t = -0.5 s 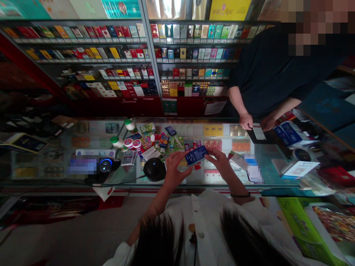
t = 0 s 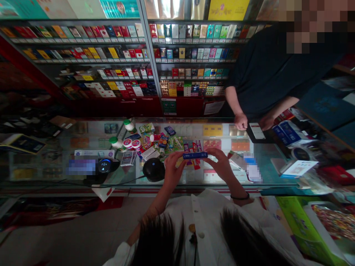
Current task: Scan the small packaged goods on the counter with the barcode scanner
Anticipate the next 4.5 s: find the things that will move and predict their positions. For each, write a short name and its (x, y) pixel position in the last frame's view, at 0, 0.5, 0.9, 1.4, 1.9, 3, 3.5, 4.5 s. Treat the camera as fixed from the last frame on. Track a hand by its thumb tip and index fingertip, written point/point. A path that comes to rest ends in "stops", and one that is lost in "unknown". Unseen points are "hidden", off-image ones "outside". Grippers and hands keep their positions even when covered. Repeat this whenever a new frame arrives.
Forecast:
blue gum pack: (195, 156) (195, 158) (192, 157) (194, 153) (193, 152) (196, 153) (196, 151) (203, 144)
left hand: (186, 160)/(186, 154) (188, 163)/(189, 156) (180, 159)/(182, 152) (181, 158)/(182, 148) (185, 156)/(182, 150) (194, 165)/(188, 151) (192, 160)/(188, 147) (195, 153)/(195, 142)
right hand: (204, 158)/(205, 153) (200, 159)/(201, 154) (196, 167)/(199, 153) (201, 163)/(202, 149) (201, 160)/(203, 145) (208, 154)/(207, 154) (206, 157)/(213, 142) (206, 151)/(205, 140)

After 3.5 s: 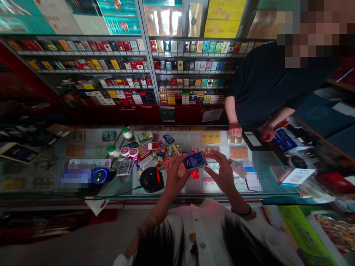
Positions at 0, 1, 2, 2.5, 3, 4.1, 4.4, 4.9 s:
blue gum pack: (195, 161) (200, 155) (208, 139) stops
purple candy stick: (198, 154) (198, 154) (198, 154) (198, 154) (201, 157) (193, 162) (194, 162) (195, 165)
left hand: (191, 170)/(187, 156) (194, 162)/(193, 151) (187, 165)/(183, 154) (188, 170)/(184, 158) (185, 171)/(183, 159) (183, 166)/(184, 162) (185, 167)/(181, 158) (185, 169)/(183, 163)
right hand: (204, 167)/(211, 151) (204, 160)/(203, 148) (210, 144)/(207, 142) (200, 161)/(201, 161) (208, 164)/(206, 162) (206, 163)/(205, 163) (206, 162)/(206, 164) (204, 168)/(203, 158)

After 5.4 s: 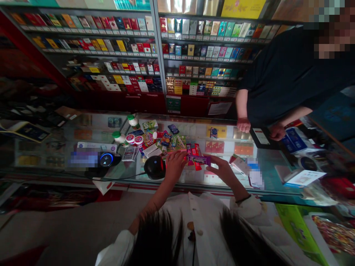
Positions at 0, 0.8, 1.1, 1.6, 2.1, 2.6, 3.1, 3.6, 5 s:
purple candy stick: (199, 160) (187, 164) (172, 166) (170, 167) (174, 168) (176, 166) (200, 158) (214, 158) (217, 147)
purple candy stick: (189, 149) (189, 149) (189, 149) (189, 149) (189, 149) (189, 149) (189, 149) hidden (187, 156)
left hand: (187, 161)/(187, 154) (162, 166)/(153, 156) (152, 168)/(143, 158) (152, 168)/(144, 158) (152, 168)/(144, 158) (153, 168)/(143, 158) (181, 162)/(176, 150) (201, 158)/(204, 152) (186, 163)/(183, 161)
right hand: (205, 167)/(204, 157) (192, 169)/(192, 166) (179, 174)/(176, 173) (178, 177)/(173, 177) (180, 179)/(176, 181) (183, 177)/(179, 177) (203, 161)/(205, 157) (220, 163)/(222, 158) (205, 156)/(205, 149)

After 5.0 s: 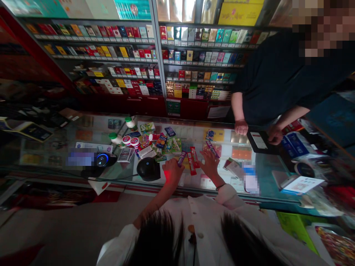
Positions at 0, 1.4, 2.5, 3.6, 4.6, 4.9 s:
purple candy stick: (181, 159) (184, 162) (173, 164) (165, 161) (214, 154) (213, 151)
left hand: (180, 165)/(177, 164) (181, 166)/(181, 160) (144, 167)/(142, 158) (138, 167)/(140, 160) stops
right hand: (200, 160)/(200, 152) (192, 161)/(189, 156) (173, 152)/(175, 149) (164, 149)/(168, 148) (211, 146)/(216, 149) (211, 147)/(218, 147)

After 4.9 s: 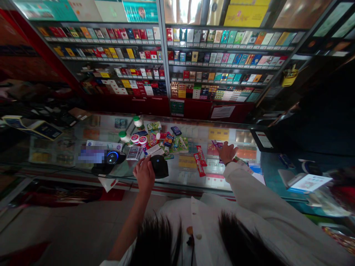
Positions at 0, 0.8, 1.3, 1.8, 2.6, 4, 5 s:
red candy stick: (201, 155) (201, 155) (204, 156) (206, 155) (200, 158) (200, 156) (173, 163)
left hand: (149, 162)/(151, 156) (178, 161)/(177, 151) (191, 165)/(192, 156) (189, 161)/(188, 150) (188, 158)/(189, 156) (193, 163)/(191, 160) (168, 173)/(159, 150)
right hand: (217, 146)/(224, 145) (208, 159)/(209, 156) (208, 163)/(208, 162) (215, 164)/(214, 160) (212, 160)/(209, 160) (208, 150)/(208, 146) (169, 152)/(174, 154)

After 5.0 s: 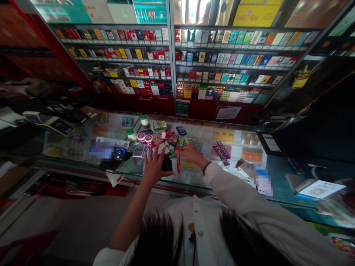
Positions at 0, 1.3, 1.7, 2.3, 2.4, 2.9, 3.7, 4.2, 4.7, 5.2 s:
red candy stick: (179, 162) hidden (197, 141) (219, 153) (221, 155) (223, 154) (220, 152) stops
red candy stick: (204, 167) (204, 167) (204, 167) (204, 167) (204, 167) (204, 167) (204, 167) (203, 164) (212, 160) (207, 160)
left hand: (172, 171)/(164, 148) (174, 167)/(164, 146) (194, 157)/(193, 142) (214, 157)/(215, 151) (215, 156)/(215, 150) (214, 152)/(217, 143) (202, 154)/(206, 149) (197, 161)/(201, 157) (200, 158)/(202, 154) (196, 158)/(198, 146)

